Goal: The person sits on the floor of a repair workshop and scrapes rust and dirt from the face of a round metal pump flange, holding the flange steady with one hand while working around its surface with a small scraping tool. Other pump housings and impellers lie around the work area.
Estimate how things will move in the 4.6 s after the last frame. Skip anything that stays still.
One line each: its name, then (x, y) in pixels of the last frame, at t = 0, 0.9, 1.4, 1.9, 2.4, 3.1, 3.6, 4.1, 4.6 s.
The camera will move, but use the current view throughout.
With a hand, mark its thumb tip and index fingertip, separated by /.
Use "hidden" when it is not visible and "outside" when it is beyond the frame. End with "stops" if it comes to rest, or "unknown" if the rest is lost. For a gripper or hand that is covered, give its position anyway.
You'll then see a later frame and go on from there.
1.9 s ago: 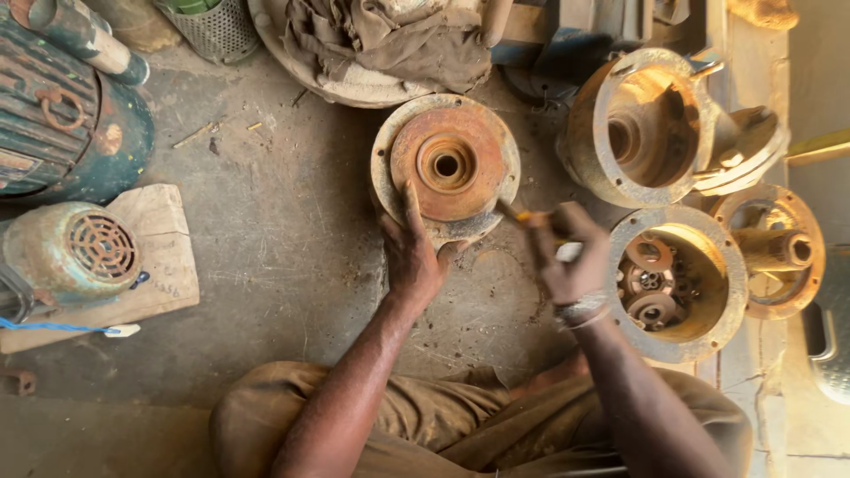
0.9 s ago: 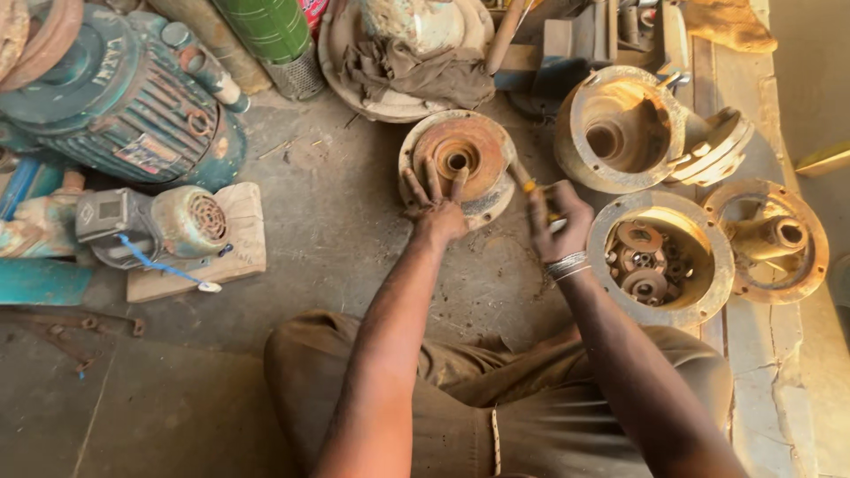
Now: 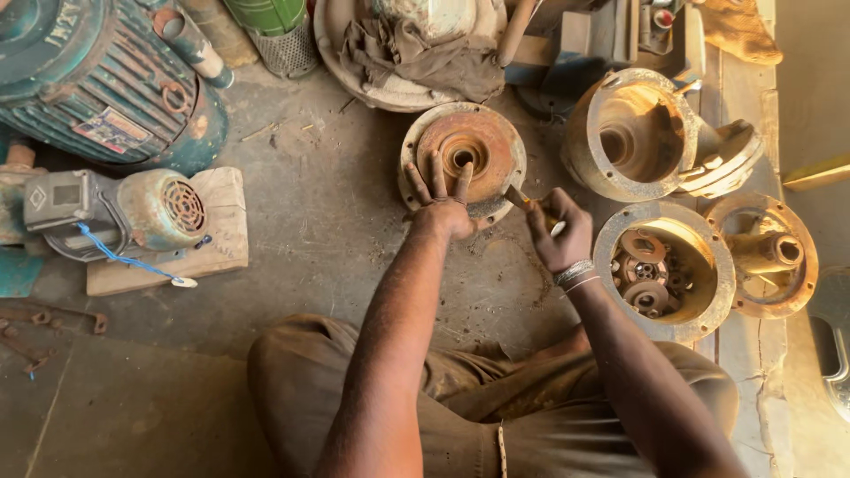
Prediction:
yellow metal scraping chisel: (534, 208) (547, 196) (541, 199) (560, 181) (562, 173) (541, 194) (545, 197) (573, 174) (568, 185)
left hand: (489, 222)/(466, 159) (491, 240)/(472, 156) stops
right hand: (541, 195)/(553, 208) (551, 187)/(558, 197) (548, 188)/(556, 191) (552, 177)/(559, 188) (557, 175)/(560, 187) (546, 188)/(558, 197) (554, 178)/(562, 194) (569, 178)/(572, 187) (565, 178)/(574, 189)

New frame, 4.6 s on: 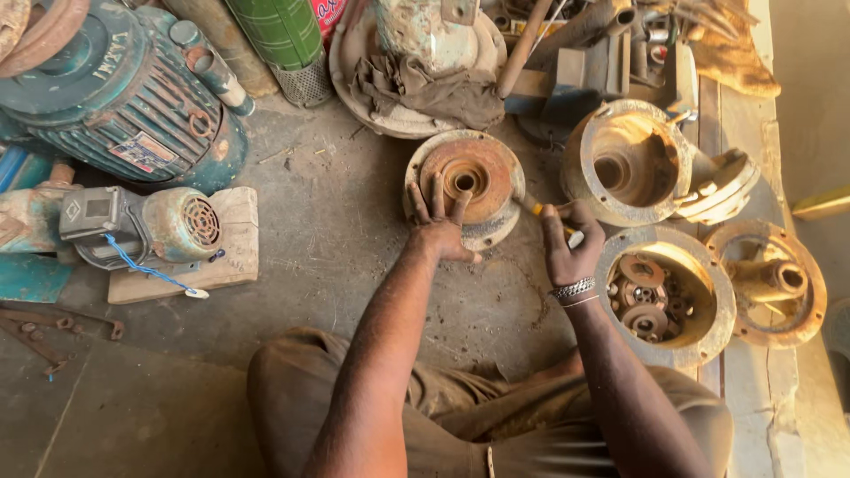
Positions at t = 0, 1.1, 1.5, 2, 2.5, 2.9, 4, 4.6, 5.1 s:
yellow metal scraping chisel: (546, 216) (550, 221) (544, 217) (547, 208) (535, 224) (548, 204) (540, 204) (543, 195) (541, 195)
left hand: (478, 263)/(466, 187) (480, 258)/(468, 188) (483, 241)/(466, 190) (482, 240)/(465, 184) (477, 248)/(467, 186) (473, 245)/(463, 185) (487, 231)/(457, 184) (496, 231)/(460, 186) (499, 223)/(459, 182)
right hand: (542, 210)/(553, 220) (545, 211)/(549, 222) (536, 216)/(540, 217) (543, 206)/(551, 218) (531, 213)/(543, 220) (545, 205)/(547, 220) (537, 198)/(543, 210) (539, 196)/(544, 205) (538, 189)/(544, 204)

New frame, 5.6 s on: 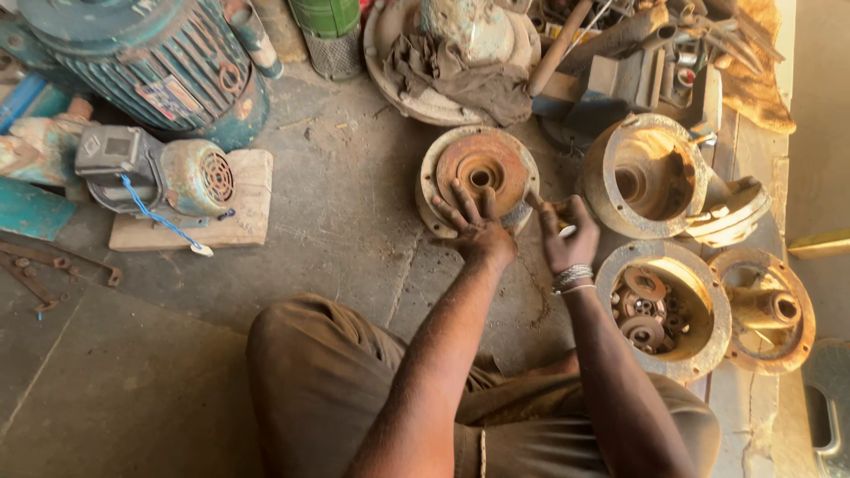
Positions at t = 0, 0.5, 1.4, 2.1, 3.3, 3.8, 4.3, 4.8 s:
yellow metal scraping chisel: (549, 212) (545, 214) (553, 209) (577, 195) (566, 204) (550, 212) (558, 207) (560, 207)
left hand: (521, 229)/(486, 185) (522, 225)/(484, 182) (522, 226)/(483, 185) (528, 247)/(480, 183) (511, 233)/(482, 185) (504, 239)/(482, 186) (493, 240)/(478, 185) (491, 242)/(480, 181)
right hand: (556, 204)/(569, 206) (558, 201)/(565, 216) (555, 197)/(572, 194) (570, 195)/(574, 201) (570, 193)/(566, 207) (561, 203)/(559, 210) (555, 203)/(551, 211) (560, 198)/(560, 212)

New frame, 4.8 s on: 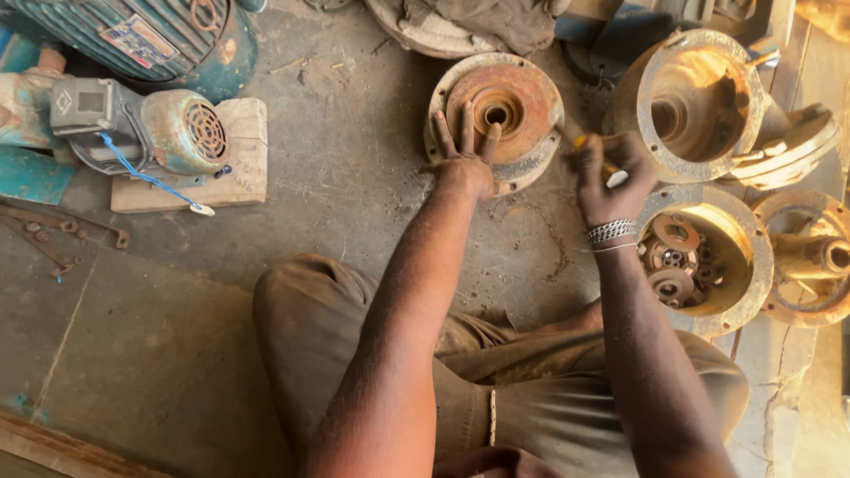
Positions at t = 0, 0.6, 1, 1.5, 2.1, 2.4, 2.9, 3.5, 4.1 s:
left hand: (509, 193)/(497, 122) (510, 191)/(496, 117) (474, 180)/(499, 116) (476, 181)/(501, 115) (500, 187)/(498, 121) (510, 191)/(497, 123) (509, 187)/(497, 120) (508, 189)/(495, 119) (501, 188)/(497, 120)
right hand: (589, 140)/(588, 156) (596, 140)/(594, 152) (588, 151)/(609, 151) (597, 143)/(596, 164) (596, 143)/(596, 160) (599, 145)/(591, 159) (591, 146)/(587, 164) (593, 144)/(591, 158) (589, 144)/(587, 165)

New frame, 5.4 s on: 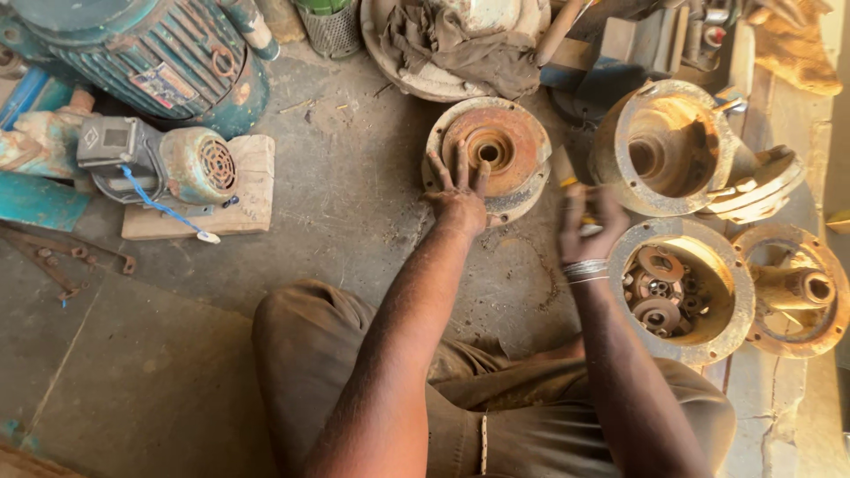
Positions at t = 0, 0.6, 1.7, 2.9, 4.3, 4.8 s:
yellow metal scraping chisel: (572, 190) (571, 192) (589, 183) (588, 182) (573, 193) (560, 198)
right hand: (561, 188)/(569, 190) (560, 186)/(568, 193) (587, 182)/(588, 198) (584, 180)/(586, 196) (580, 178)/(574, 196) (577, 178)/(579, 200)

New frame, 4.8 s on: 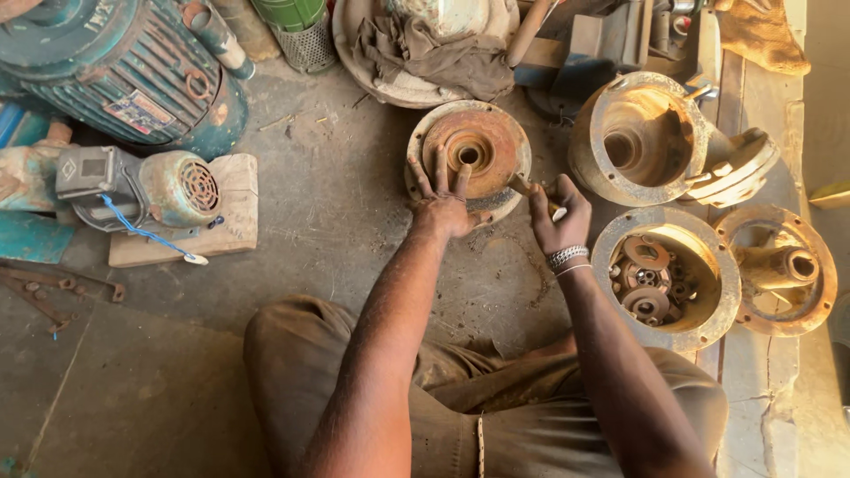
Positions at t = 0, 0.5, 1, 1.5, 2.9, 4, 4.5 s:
yellow metal scraping chisel: (537, 197) (572, 179) (552, 189) (535, 197) (543, 178) (553, 172) (553, 187)
right hand: (551, 176)/(555, 197) (568, 173)/(567, 185) (547, 178)/(552, 196) (537, 188)/(548, 195) (533, 177)/(545, 167) (558, 171)/(567, 165) (564, 168)/(548, 173)

